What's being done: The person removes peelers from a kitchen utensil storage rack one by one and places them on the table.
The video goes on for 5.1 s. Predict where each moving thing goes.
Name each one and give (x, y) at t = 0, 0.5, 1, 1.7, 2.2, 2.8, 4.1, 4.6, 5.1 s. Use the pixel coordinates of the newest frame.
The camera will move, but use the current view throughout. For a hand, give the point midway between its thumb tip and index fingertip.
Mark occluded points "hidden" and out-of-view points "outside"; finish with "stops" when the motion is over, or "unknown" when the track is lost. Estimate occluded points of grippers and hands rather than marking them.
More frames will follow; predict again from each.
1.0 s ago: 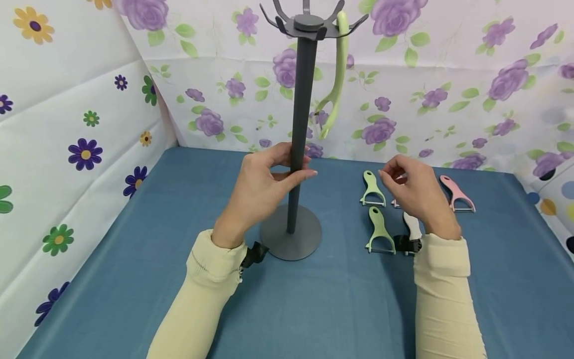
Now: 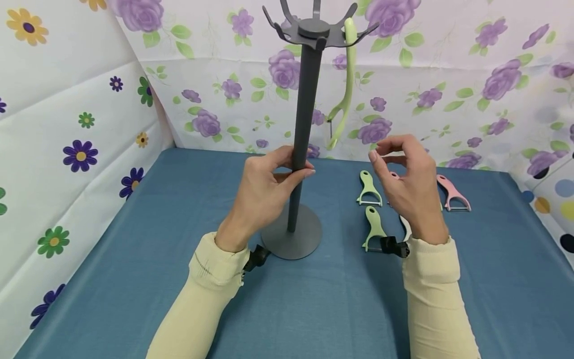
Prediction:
light green peeler: (349, 84) (349, 84) (349, 84) (385, 101) (395, 99) (415, 94) (414, 121) (426, 130) (444, 142)
dark gray utensil rack: (301, 138) (310, 138) (316, 139) (322, 140) (321, 139) (322, 139) (318, 137) stops
left hand: (309, 166) (315, 169) (318, 171) (323, 174) (323, 173) (322, 174) (321, 171) stops
right hand: (369, 151) (362, 146) (370, 142) (363, 144) (371, 138) (384, 134) (393, 158) (408, 158) (425, 161)

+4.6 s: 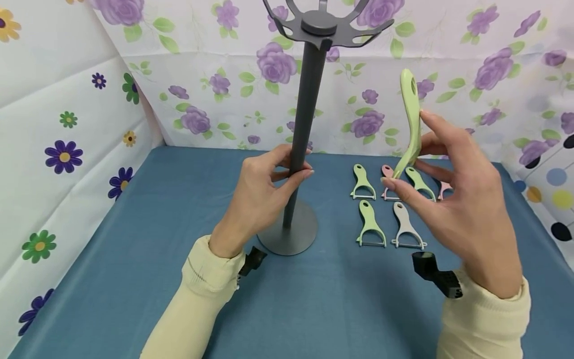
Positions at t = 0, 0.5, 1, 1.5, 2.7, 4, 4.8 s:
light green peeler: (413, 124) (433, 136) (440, 147) (444, 166) (448, 196) (438, 222) (437, 222)
right hand: (398, 153) (415, 156) (421, 168) (427, 184) (439, 212) (431, 240) (429, 243)

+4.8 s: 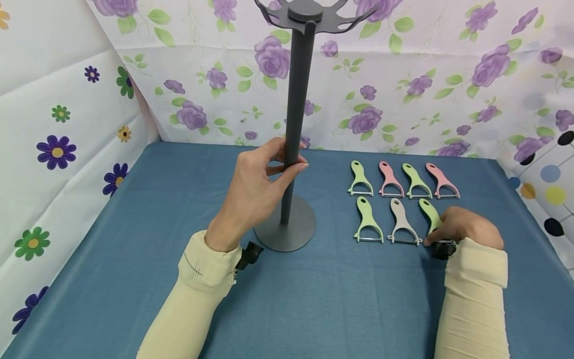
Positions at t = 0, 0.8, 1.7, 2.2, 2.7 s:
dark gray utensil rack: (293, 126) (291, 126) (288, 125) (289, 125) (281, 121)
left hand: (302, 161) (298, 159) (293, 163) (293, 182) (291, 176)
right hand: (425, 239) (427, 224) (420, 227) (422, 216) (423, 216)

